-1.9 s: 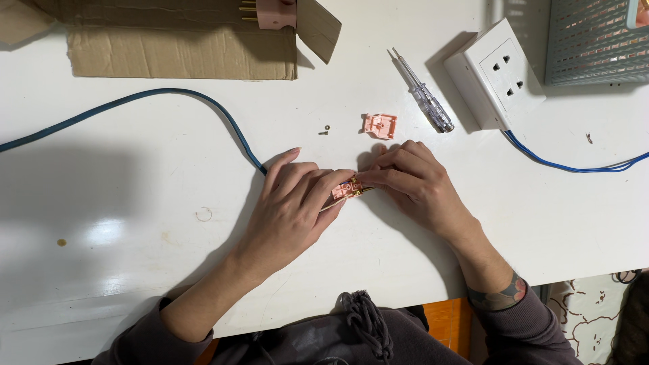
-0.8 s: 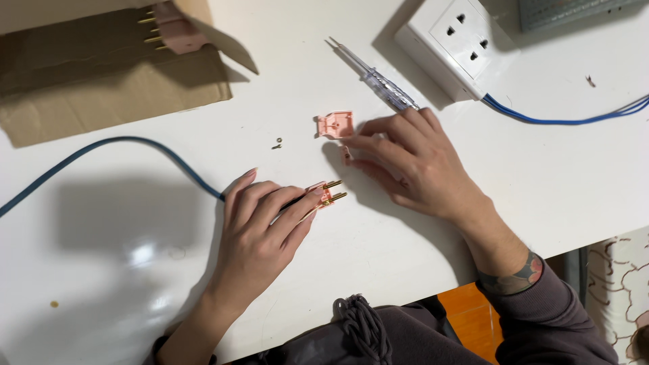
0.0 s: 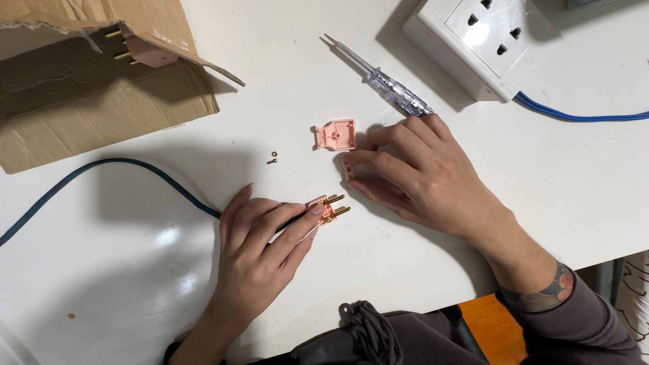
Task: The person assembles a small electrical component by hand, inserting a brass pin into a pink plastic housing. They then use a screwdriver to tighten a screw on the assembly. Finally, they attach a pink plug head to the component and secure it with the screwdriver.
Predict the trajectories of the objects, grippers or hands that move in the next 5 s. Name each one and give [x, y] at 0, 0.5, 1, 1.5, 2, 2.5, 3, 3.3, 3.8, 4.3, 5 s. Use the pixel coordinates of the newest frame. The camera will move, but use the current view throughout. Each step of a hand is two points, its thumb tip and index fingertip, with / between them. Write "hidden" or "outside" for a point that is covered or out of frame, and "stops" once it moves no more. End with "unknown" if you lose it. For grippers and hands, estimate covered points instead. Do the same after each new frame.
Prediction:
pink plug housing with wires: [321, 210] [315, 215] [310, 218] [308, 226] [306, 227] [311, 222] [313, 220] [315, 220] [313, 218] [316, 218] [318, 215]
small pink retaining plate: [348, 168] [331, 217] [322, 215] [326, 214] [327, 215] [332, 209] [334, 208] [336, 205] [318, 216] hidden hidden
left hand: [311, 219]/[319, 206] [315, 223]/[308, 207] [311, 223]/[299, 203] [310, 232]/[302, 209] [305, 237]/[294, 219] [306, 233]/[294, 216] [289, 236]/[288, 236] [282, 232]/[288, 234] [269, 224]/[269, 221] [281, 227]/[279, 223] [284, 223]/[281, 241]
right hand: [349, 174]/[348, 156] [331, 230]/[329, 202] [321, 224]/[318, 202] [333, 232]/[325, 205] [333, 228]/[320, 206] [340, 223]/[329, 203] [338, 221]/[329, 198] [342, 217]/[331, 193] [345, 212]/[339, 190] [344, 214]/[346, 200] [341, 213]/[338, 196]

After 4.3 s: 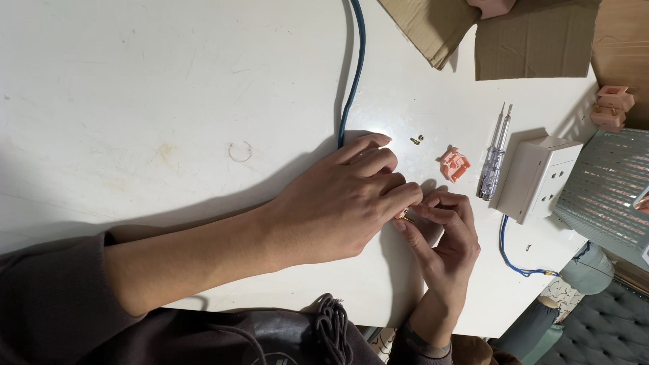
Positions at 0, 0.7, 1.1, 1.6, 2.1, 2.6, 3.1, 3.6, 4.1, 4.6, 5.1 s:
pink plug housing with wires: [402, 213] [404, 211] [403, 208] [402, 204] [404, 200] [403, 205] [404, 210] [400, 204] [423, 211] [426, 215] [427, 219]
small pink retaining plate: hidden hidden hidden hidden hidden [407, 206] [413, 209] [419, 212] [426, 215] stops
left hand: [384, 201]/[401, 200] [378, 198]/[363, 211] [385, 195]/[389, 208] [388, 197]/[374, 209] [383, 192]/[374, 208] [381, 184]/[381, 195] [386, 208]/[413, 182] [382, 198]/[403, 205] [428, 213]/[434, 214] [408, 208]/[430, 203] [395, 207]/[402, 207]
right hand: [399, 222]/[416, 214] [403, 220]/[414, 206] [402, 220]/[412, 213] [401, 221]/[414, 209] [403, 217]/[414, 200] [401, 218]/[414, 204] [400, 218]/[414, 212] [404, 216]/[415, 200] [415, 224]/[427, 204] [440, 229]/[445, 214] [461, 233]/[462, 219]

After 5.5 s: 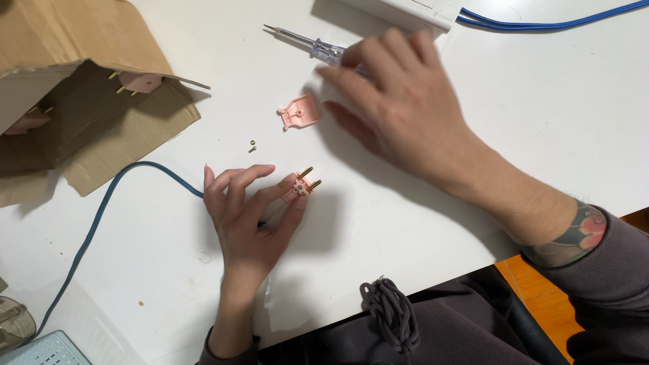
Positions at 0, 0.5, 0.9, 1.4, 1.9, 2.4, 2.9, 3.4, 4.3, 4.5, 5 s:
pink plug housing with wires: [298, 189] [290, 196] [276, 202] hidden hidden hidden [287, 183] [284, 187] [278, 193] stops
brass pin: [305, 172] [299, 177] [279, 188] [283, 184] hidden hidden hidden [282, 182] stops
small pink retaining plate: [301, 188] [296, 191] [279, 200] hidden hidden hidden hidden hidden hidden hidden hidden
clear-handled screwdriver: [324, 51] [337, 48] [368, 62] [340, 176] [328, 180] [325, 193] [276, 217] [276, 219] [279, 213] [289, 205] [276, 214]
left hand: [302, 193]/[295, 185] [295, 194]/[288, 189] [280, 199]/[273, 192] [297, 206]/[276, 197] [291, 204]/[284, 193] [288, 207]/[281, 196] [294, 209]/[285, 192] [284, 209]/[275, 191] [269, 200]/[270, 190] [277, 202]/[270, 194] [272, 200]/[275, 192]
right hand: [322, 92]/[324, 65] [352, 61]/[365, 47] [381, 69]/[382, 42] [360, 163]/[370, 159] [345, 167]/[354, 164] [344, 203]/[362, 174] [291, 243]/[310, 217] [300, 235]/[311, 228] [306, 225]/[315, 227] [335, 223]/[313, 208] [296, 236]/[315, 212]

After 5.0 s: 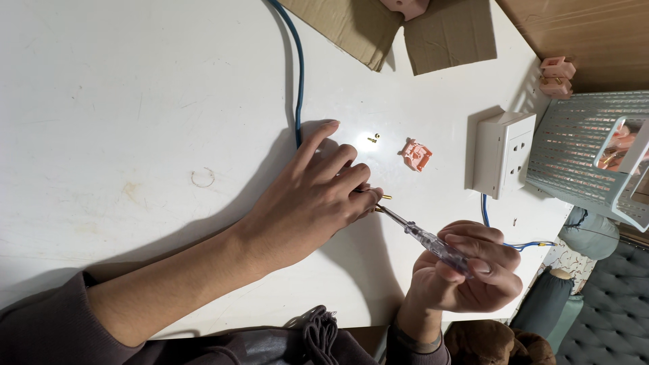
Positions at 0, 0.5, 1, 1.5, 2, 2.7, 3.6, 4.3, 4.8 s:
pink plug housing with wires: [371, 200] [373, 202] [379, 205] [368, 205] [366, 203] [367, 205] [381, 210] stops
brass pin: [387, 197] [389, 200] [396, 203] [389, 203] [385, 197] [387, 200] [401, 208] [405, 210] [400, 210]
small pink retaining plate: hidden hidden [384, 207] [374, 207] [371, 206] [374, 207] [388, 211] [392, 212] [387, 213]
clear-handled screwdriver: [426, 237] [420, 245] [451, 225] [423, 220] [423, 217] [421, 214] hidden [461, 245] [450, 240]
left hand: [341, 194]/[359, 193] [372, 203]/[374, 198] [382, 212]/[392, 201] [373, 211]/[391, 200] [367, 208]/[388, 198] [370, 212]/[389, 199] [387, 219]/[400, 203] [395, 218]/[398, 205] [386, 217]/[394, 205]
right hand: [451, 273]/[478, 267] [442, 281]/[449, 271] [407, 219]/[423, 206] [397, 213]/[399, 206] [400, 211]/[398, 208] [389, 211]/[394, 209] [433, 231]/[430, 192] [488, 263]/[489, 251] [481, 260]/[471, 245]

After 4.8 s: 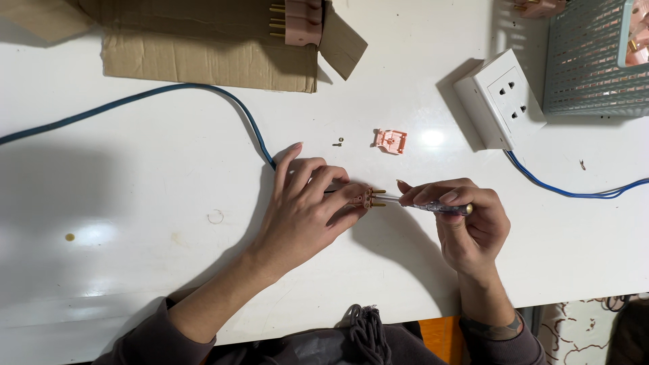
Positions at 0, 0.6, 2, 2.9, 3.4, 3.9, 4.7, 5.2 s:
pink plug housing with wires: [361, 198] [359, 197] [354, 197] [362, 213] [362, 213] [360, 202] [355, 198] [352, 202]
brass pin: [378, 192] [377, 191] [374, 189] [384, 207] [384, 207] [380, 195] hidden hidden
small pink retaining plate: [367, 199] [366, 198] [363, 196] [372, 213] [372, 213] [369, 201] hidden hidden
pink plug cover: [390, 141] [390, 141] [390, 141] [390, 141] [384, 140] [387, 150] [372, 189] [358, 194]
clear-handled screwdriver: [424, 204] [401, 215] [469, 169] [447, 152] [432, 139] stops
left hand: [364, 202]/[362, 189] [365, 202]/[358, 192] [362, 203]/[356, 185] outside [369, 240]/[373, 188] [332, 206]/[336, 197] [325, 196]/[320, 204] [324, 193]/[320, 203]
right hand: [456, 214]/[448, 203] [428, 238]/[423, 226] [497, 189]/[522, 183] [424, 167]/[434, 144] [393, 155]/[385, 137] [398, 157]/[390, 144] [383, 206]/[380, 180] [364, 210]/[356, 190]

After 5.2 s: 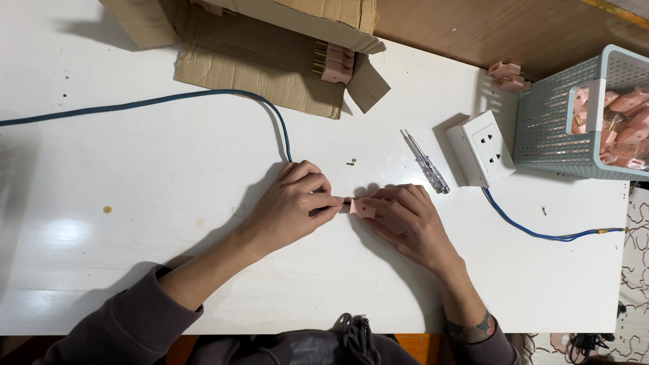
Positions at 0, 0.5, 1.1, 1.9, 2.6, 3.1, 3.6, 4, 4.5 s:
left hand: [337, 200]/[333, 209] [336, 198]/[331, 207] [336, 199]/[332, 207] [358, 210]/[361, 202] [356, 205]/[349, 205] [356, 205]/[351, 205] [356, 205]/[348, 206] [356, 207]/[349, 205] [357, 206]/[358, 203]
right hand: [368, 221]/[364, 201] [369, 219]/[363, 207] [372, 219]/[362, 205] [371, 215]/[362, 202] [361, 162]/[361, 159] [374, 188]/[378, 185] [367, 207]/[367, 202] [379, 214]/[370, 211] [370, 219]/[372, 194]

